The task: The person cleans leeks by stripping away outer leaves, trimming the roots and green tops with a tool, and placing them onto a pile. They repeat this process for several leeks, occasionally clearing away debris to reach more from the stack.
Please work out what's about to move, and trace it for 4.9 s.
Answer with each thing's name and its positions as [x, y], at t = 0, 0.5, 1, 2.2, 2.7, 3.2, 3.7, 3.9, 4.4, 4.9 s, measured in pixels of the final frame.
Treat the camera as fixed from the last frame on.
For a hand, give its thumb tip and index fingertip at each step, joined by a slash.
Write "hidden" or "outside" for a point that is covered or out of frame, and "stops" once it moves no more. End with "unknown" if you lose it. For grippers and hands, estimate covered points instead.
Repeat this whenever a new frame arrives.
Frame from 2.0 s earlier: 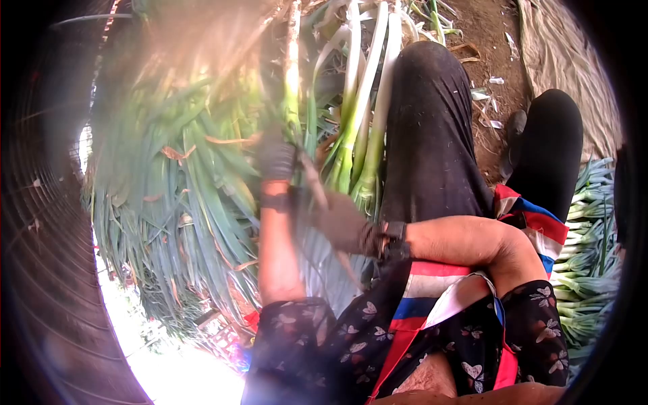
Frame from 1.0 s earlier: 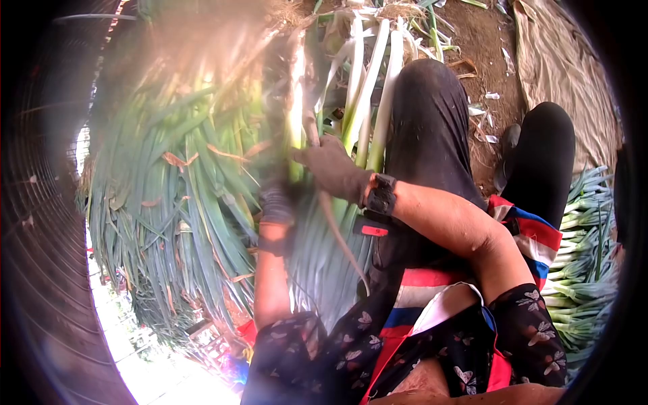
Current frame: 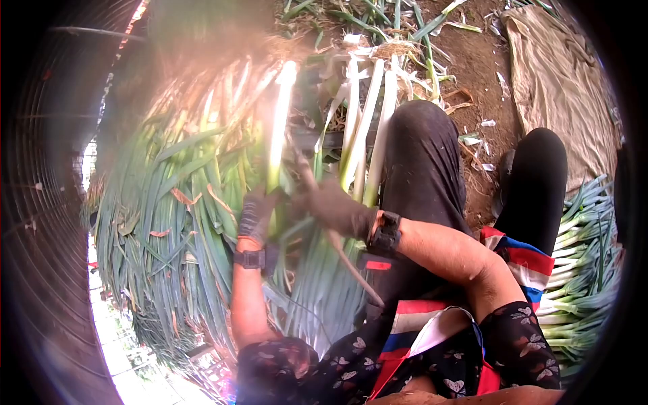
air gun tool with hose: [307, 176] [329, 163] [325, 163] [317, 190] [299, 217] [292, 232] [294, 228] [296, 225] [297, 230] [298, 236]
leek: [273, 174] [294, 217] [292, 223] [317, 200] stops
thin leek: hidden hidden hidden hidden [234, 172] [249, 198] [237, 181] [234, 178] [239, 181] [242, 186]
left hand: [279, 190]/[280, 189] [295, 248]/[292, 238] [289, 248]/[292, 240] [223, 162]/[188, 158] [249, 189]/[227, 174] [268, 219]/[251, 211] [188, 172]/[171, 183] [247, 183]/[231, 186] [247, 189]/[239, 186] [259, 191]/[231, 183]
right hand: [297, 205]/[292, 203] [315, 193]/[312, 193] [318, 193]/[312, 189] [293, 226]/[301, 217] [297, 253]/[302, 239] [300, 265]/[298, 252] [300, 263]/[302, 254] [302, 262]/[304, 255] [302, 263]/[306, 257] [304, 270]/[304, 263]

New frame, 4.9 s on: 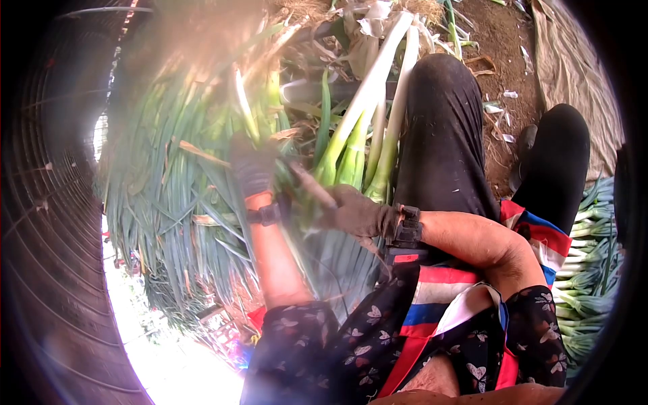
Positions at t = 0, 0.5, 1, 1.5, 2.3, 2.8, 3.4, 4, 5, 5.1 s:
air gun tool with hose: [312, 186] [318, 178] [319, 178] [317, 181] [325, 161] [322, 160] [318, 153] [314, 120] [366, 91] [376, 98]
thin leek: [254, 137] [274, 152] [279, 154] [282, 152] [301, 174] [301, 167] [302, 166] [301, 156] [345, 107] [355, 115]
left hand: [272, 141]/[242, 133] [292, 165]/[265, 145] [296, 172]/[276, 154] [298, 163]/[279, 145] [306, 187]/[296, 172] [305, 179]/[297, 170] [308, 177]/[301, 173] [308, 170]/[298, 161] [338, 125]/[340, 108] [354, 128]/[357, 114]
right hand: [316, 223]/[317, 216] [320, 216]/[323, 206] [320, 214]/[331, 209] [316, 214]/[328, 212] [315, 193]/[326, 196] [307, 188]/[313, 193] [298, 180]/[300, 184] [311, 154]/[294, 139] [339, 145]/[342, 139] [348, 144]/[349, 139]

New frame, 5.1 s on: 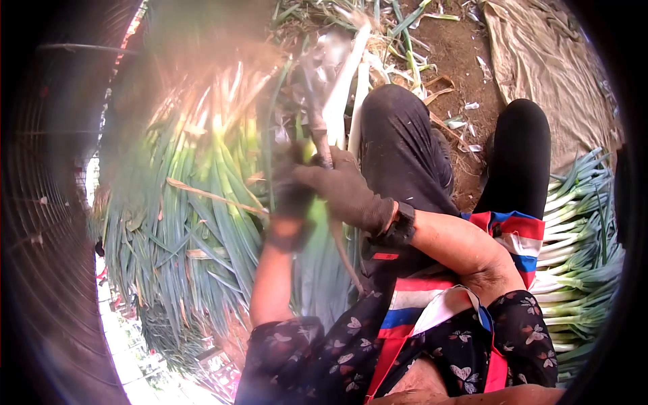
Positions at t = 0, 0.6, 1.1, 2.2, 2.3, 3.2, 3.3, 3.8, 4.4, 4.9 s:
air gun tool with hose: [319, 134] [303, 175] [280, 190] [288, 197] [287, 199] [252, 141] [257, 142] [277, 161] [282, 144] [315, 147]
thin leek: [309, 150] [292, 173] [292, 173] [292, 173] [292, 173] [292, 173] [292, 173] [292, 173] [292, 173] hidden
thick leek: [220, 160] [220, 160] [228, 150] [258, 178] [259, 180] [266, 192] [265, 191] [262, 195] [266, 197] [299, 180]
left hand: [311, 161]/[314, 149] [280, 206]/[276, 194] [239, 157]/[223, 152] [271, 198]/[257, 194] [270, 197]/[260, 194] [278, 217]/[274, 211] [276, 217]/[273, 212] [269, 219]/[272, 213] [276, 219]/[277, 210] [294, 207]/[291, 201]
right hand: [300, 171]/[304, 169] [294, 206]/[302, 206] [284, 219]/[288, 218] [288, 228]/[294, 226] [287, 229]/[293, 228] [248, 169]/[264, 174] [254, 172]/[258, 174] [273, 190]/[280, 189] [269, 166]/[279, 168] [299, 187]/[309, 184]

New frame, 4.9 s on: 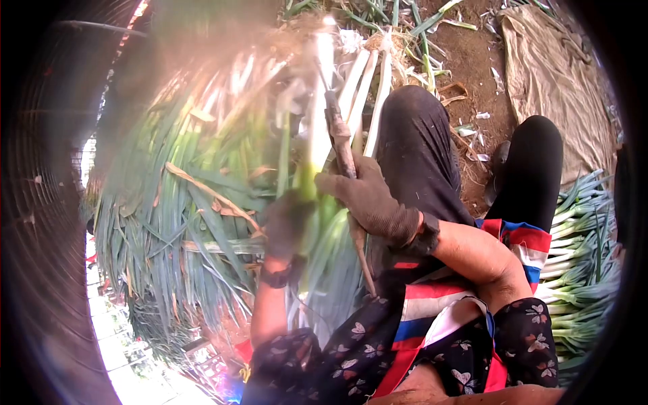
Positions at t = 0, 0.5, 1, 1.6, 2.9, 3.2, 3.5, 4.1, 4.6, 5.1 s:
air gun tool with hose: [340, 140] [356, 151] [313, 153] [295, 180] [303, 193] [306, 184] [308, 172] [321, 158] [304, 153] [303, 172]
leek: hidden hidden [216, 133] [226, 143] [266, 169] [271, 153] [291, 163] [299, 183] [292, 194] [277, 206]
left hand: [305, 203]/[302, 196] [348, 235]/[339, 214] [298, 226]/[300, 214] [233, 152]/[217, 147] [264, 188]/[249, 179] [283, 166]/[268, 160] [294, 186]/[284, 177] [293, 208]/[297, 201] [298, 231]/[292, 218] [283, 215]/[289, 214]
right hand: [321, 181]/[329, 179] [328, 174]/[338, 184] [292, 178]/[300, 181] [286, 210]/[294, 215] [294, 222]/[304, 223] [294, 211]/[301, 217] [294, 196]/[298, 201] [299, 180]/[304, 190] [301, 185]/[295, 180] [291, 198]/[298, 208]

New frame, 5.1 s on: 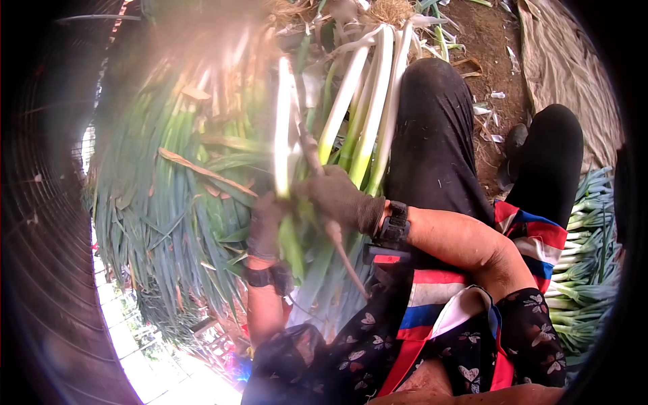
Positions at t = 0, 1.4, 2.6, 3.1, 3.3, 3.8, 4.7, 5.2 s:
air gun tool with hose: [311, 154] [311, 138] [309, 201] [308, 194] [313, 189] [315, 179] [323, 162] [309, 140]
leek: [282, 192] [326, 168] stops
leek: hidden hidden [279, 166] [286, 149] [286, 148] [292, 130] [294, 172] [289, 191]
left hand: [288, 201]/[295, 198] [300, 178]/[297, 164] [261, 227]/[253, 222] [287, 165]/[275, 150] [289, 165]/[278, 156] [292, 156]/[289, 149] [293, 193]/[288, 186] [297, 217]/[288, 212]
right hand: [298, 184]/[306, 194] [290, 167]/[293, 175] [295, 237]/[305, 237] [294, 225]/[305, 229] [296, 221]/[304, 223] [296, 211]/[302, 212] [299, 194]/[300, 198] [298, 179]/[295, 173]

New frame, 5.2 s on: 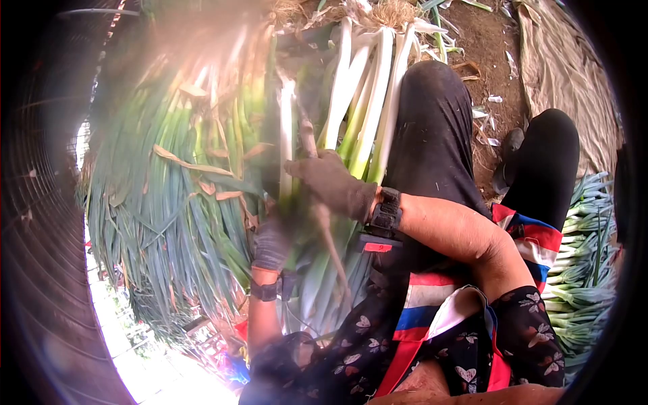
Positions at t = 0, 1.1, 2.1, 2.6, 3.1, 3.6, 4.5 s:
air gun tool with hose: [308, 140] [313, 147] [337, 134] [392, 151] [397, 149] [504, 84] hidden
leek: [286, 190] [286, 193] [314, 174] [321, 161] hidden hidden hidden
bunch of peeled leeks: [358, 160] [358, 160] [358, 160] [358, 160] [340, 213] [336, 190] [331, 160]
left hand: [293, 217]/[284, 212] [296, 218]/[285, 206] [328, 218]/[322, 209] [353, 207]/[338, 195] [363, 161]/[305, 116] [346, 143]/[338, 114] [359, 144]/[373, 126]
right hand: [295, 178]/[292, 173] [298, 176]/[309, 188] [329, 176]/[321, 172] [364, 181]/[364, 182] [374, 181]/[373, 184] [480, 109]/[469, 116] [406, 24]/[397, 31]

